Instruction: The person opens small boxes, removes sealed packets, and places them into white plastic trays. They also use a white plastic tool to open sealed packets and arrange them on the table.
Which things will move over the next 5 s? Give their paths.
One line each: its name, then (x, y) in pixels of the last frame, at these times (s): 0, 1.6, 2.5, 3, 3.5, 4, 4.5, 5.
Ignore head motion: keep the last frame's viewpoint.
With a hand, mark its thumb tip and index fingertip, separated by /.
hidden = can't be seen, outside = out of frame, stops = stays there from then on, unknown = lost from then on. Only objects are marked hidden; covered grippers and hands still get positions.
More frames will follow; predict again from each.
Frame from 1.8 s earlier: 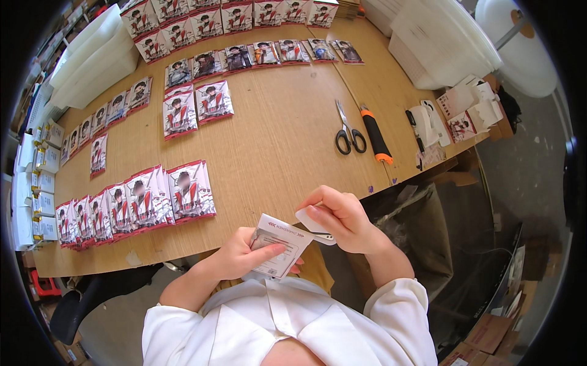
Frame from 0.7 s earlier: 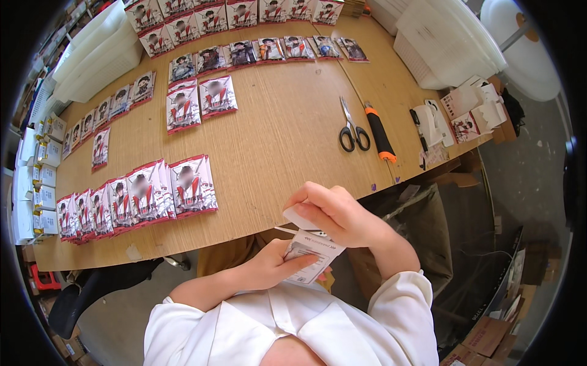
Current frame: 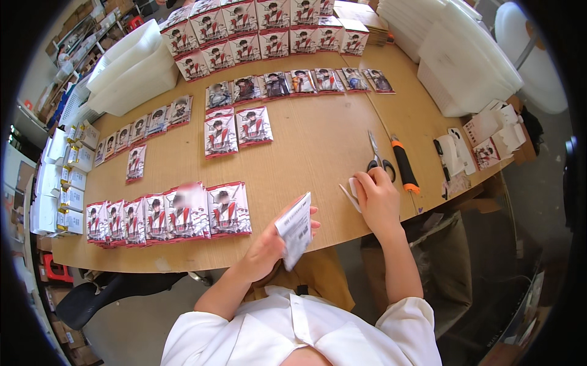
orange and black utility knife: (404, 165) (404, 165) (469, 142) (428, 119) (430, 113) stops
black-handled scissors: (378, 160) (378, 160) (378, 160) (378, 160) (376, 162) (434, 167) stops
red and white card packet: (295, 230) (360, 185) (323, 168) (325, 167) (327, 173) (331, 174) (402, 162) (408, 164)
left hand: (281, 238)/(303, 200) (330, 217)/(326, 196) (310, 190)/(312, 182) (314, 190)/(316, 179) (316, 194)/(319, 185) (320, 198)/(323, 187) (324, 202)/(330, 193) (311, 203)/(314, 199)
right hand: (358, 181)/(361, 179) (367, 201)/(380, 176) (468, 152)/(473, 141) (430, 116)/(428, 105) (380, 175)/(388, 168) (434, 177)/(439, 168) (411, 171)/(412, 158) (409, 174)/(424, 156)

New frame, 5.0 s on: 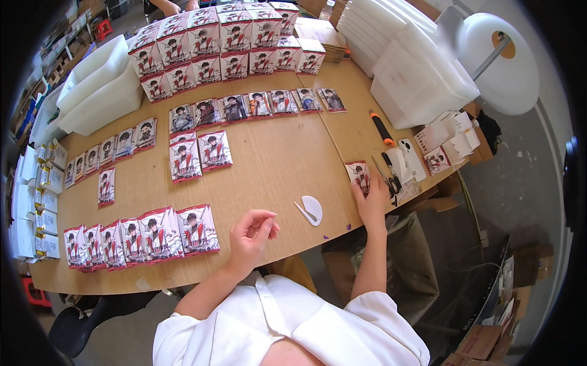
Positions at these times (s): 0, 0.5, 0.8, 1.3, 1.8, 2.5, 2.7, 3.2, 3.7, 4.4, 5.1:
white plastic letter opener: (311, 210) (311, 210) (311, 210) (311, 210) (311, 210) (321, 204) (327, 196) (288, 243) (289, 239) (291, 242) (293, 250)
red and white card packet: (198, 230) (198, 230) (198, 230) (214, 227) (230, 243) (241, 245) (244, 251) (243, 251) (243, 251) (252, 260) (264, 268)
left hand: (270, 220)/(273, 216) (252, 241)/(254, 237) (238, 264)/(240, 262) (215, 257)/(205, 246) (213, 235)/(247, 224) (220, 242)/(248, 231) (228, 241)/(243, 231) (235, 235)/(247, 229) (236, 241)/(246, 231) (252, 265)/(253, 248) (268, 274)/(270, 266)
right hand: (360, 185)/(374, 168) (362, 191)/(356, 170) (258, 236)/(250, 210) (238, 251)/(225, 236) (304, 224)/(312, 210) (320, 202)/(328, 190) (325, 196)/(333, 185) (285, 240)/(280, 224) (284, 233)/(280, 219) (286, 238)/(281, 228) (288, 245)/(285, 240)

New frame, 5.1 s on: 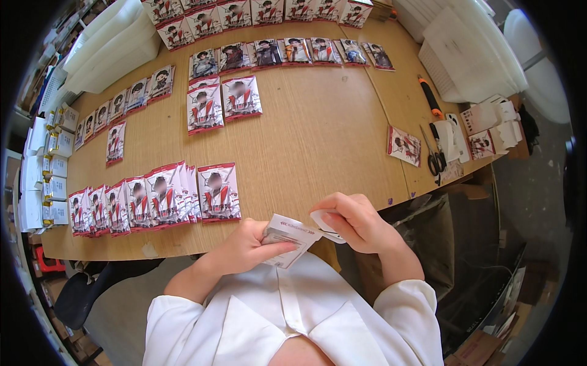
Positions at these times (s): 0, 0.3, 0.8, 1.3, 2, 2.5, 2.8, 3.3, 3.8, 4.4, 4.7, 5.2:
white plastic letter opener: (327, 225) (314, 225) (317, 225) (314, 225) (326, 219) (316, 222) (318, 221) (320, 224) (338, 236) (327, 244) stops
red and white card packet: (288, 242) (304, 250) (306, 249) (306, 250) (277, 201) (272, 199) (270, 198) (268, 203) (281, 236) (287, 250) (292, 251) (301, 255)
left hand: (293, 250)/(296, 239) (306, 258)/(311, 247) (307, 259)/(310, 248) (306, 258)/(311, 248) (276, 216)/(277, 170) (291, 224)/(268, 167) (289, 221)/(259, 164) (284, 225)/(257, 172) (280, 250)/(291, 233) (284, 263)/(293, 253) (291, 264)/(301, 254) (301, 269)/(310, 261)
right hand: (323, 218)/(319, 211) (313, 222)/(309, 213) (318, 220)/(312, 212) (316, 223)/(309, 214) (331, 204)/(320, 193) (316, 209)/(309, 196) (319, 209)/(315, 195) (322, 216)/(319, 205) (334, 228)/(331, 220) (325, 242)/(323, 233) stops

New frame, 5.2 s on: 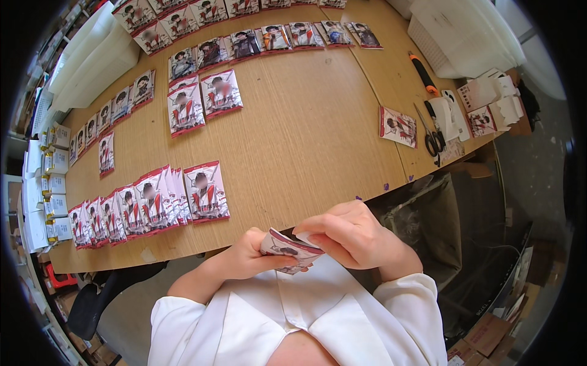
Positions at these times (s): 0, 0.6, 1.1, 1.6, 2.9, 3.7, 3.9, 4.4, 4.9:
white plastic letter opener: (309, 240) (313, 224) (330, 163) (333, 165) (333, 165) (336, 163) (339, 165) (314, 185) (301, 190)
red and white card packet: (291, 251) (291, 245) (266, 207) (269, 204) (395, 118) (395, 125) stops
red and white card packet: (206, 191) (206, 191) (206, 191) (206, 191) (206, 191) (253, 196) (251, 192) (235, 207) (242, 210)
left hand: (294, 265)/(303, 256) (287, 259)/(294, 252) (239, 198)/(285, 183) (289, 226)/(259, 169) (249, 223)/(251, 208) (266, 217)/(241, 183) (259, 210)/(246, 182) (228, 205)/(235, 185) (240, 210)/(243, 187)
right hand: (308, 238)/(306, 230) (327, 208)/(323, 193) (338, 151)/(338, 143) (307, 215)/(311, 181) (389, 138)/(392, 117) (339, 171)/(351, 147) (341, 170)/(352, 153) (317, 188)/(322, 159) (307, 190)/(297, 161)

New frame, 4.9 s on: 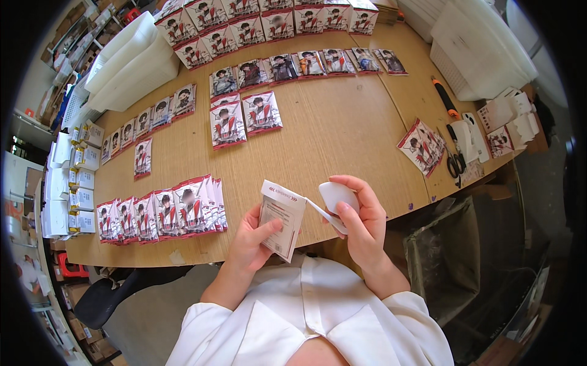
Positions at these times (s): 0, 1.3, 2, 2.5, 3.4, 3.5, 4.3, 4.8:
white plastic letter opener: (337, 203) (329, 219) (338, 231) (344, 233) (330, 232) (332, 231) (339, 244) (340, 242)
red and white card packet: (280, 221) (300, 249) (316, 255) (308, 252) (280, 210) (280, 213) (299, 259) (304, 257)
left hand: (277, 221)/(281, 200) (308, 257)/(313, 243) (315, 262)/(316, 254) (302, 253)/(309, 246) (300, 235)/(273, 182) (300, 237)/(274, 182) (298, 266)/(306, 257) (303, 267)/(314, 257)
right hand: (341, 204)/(334, 178) (332, 216)/(318, 206) (323, 220)/(317, 219) (336, 222)/(330, 217) (321, 220)/(324, 212) (323, 221)/(326, 213) (329, 244)/(330, 236) (328, 236)/(329, 230)

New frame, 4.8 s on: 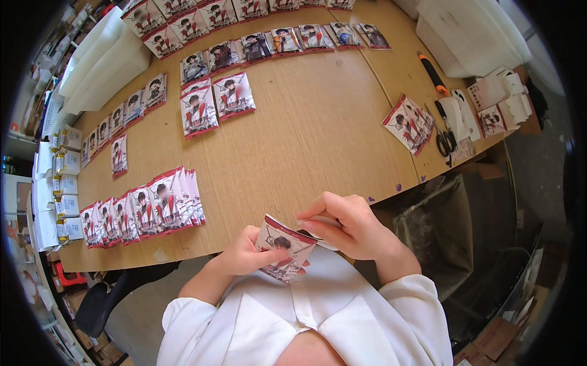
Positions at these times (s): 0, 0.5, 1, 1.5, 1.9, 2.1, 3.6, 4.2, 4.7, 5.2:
white plastic letter opener: (321, 231) (314, 230) (315, 238) (323, 234) (356, 159) (344, 164) (349, 164) (349, 164) (349, 163) (327, 200)
red and white card packet: (284, 248) (290, 254) (284, 259) (288, 262) (263, 224) (265, 220) (397, 135) stops
red and white card packet: (168, 199) (168, 199) (168, 199) (168, 199) (168, 199) (168, 199) (167, 201) (161, 201) (229, 212) (258, 220)
left hand: (285, 258)/(297, 246) (292, 265)/(305, 253) (285, 270)/(296, 264) (288, 273)/(295, 264) (242, 245)/(283, 195) (279, 255)/(262, 179) (201, 216)/(161, 192) (175, 218)/(157, 199) (222, 225)/(224, 189) (258, 220)/(265, 199)
right hand: (307, 226)/(308, 219) (302, 233)/(302, 226) (306, 239)/(304, 230) (314, 222)/(314, 215) (359, 144)/(361, 141) (354, 150)/(358, 138) (383, 158)/(386, 140) (349, 169)/(347, 151) (349, 172)/(359, 153) (326, 205)/(318, 173)

